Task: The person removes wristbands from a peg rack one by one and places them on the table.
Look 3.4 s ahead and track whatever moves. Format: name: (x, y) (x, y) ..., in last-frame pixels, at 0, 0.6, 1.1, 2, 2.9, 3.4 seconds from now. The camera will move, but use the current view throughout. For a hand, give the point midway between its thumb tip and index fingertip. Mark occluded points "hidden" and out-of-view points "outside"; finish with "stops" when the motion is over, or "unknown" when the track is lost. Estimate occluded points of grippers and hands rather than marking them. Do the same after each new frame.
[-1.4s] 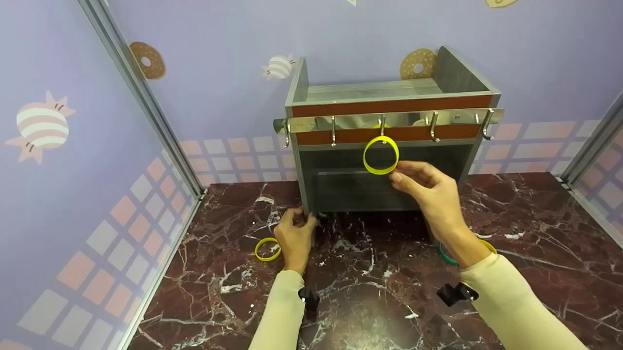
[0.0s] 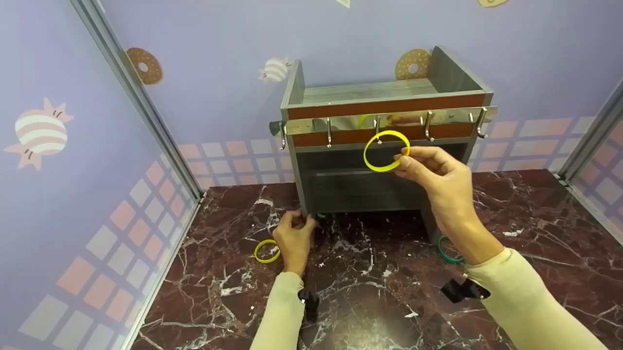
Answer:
yellow wristband: (386, 151) (413, 165) (433, 180) (494, 208) (514, 239) (511, 248)
right hand: (399, 154) (425, 169) (445, 182) (504, 211) (521, 240) (516, 251)

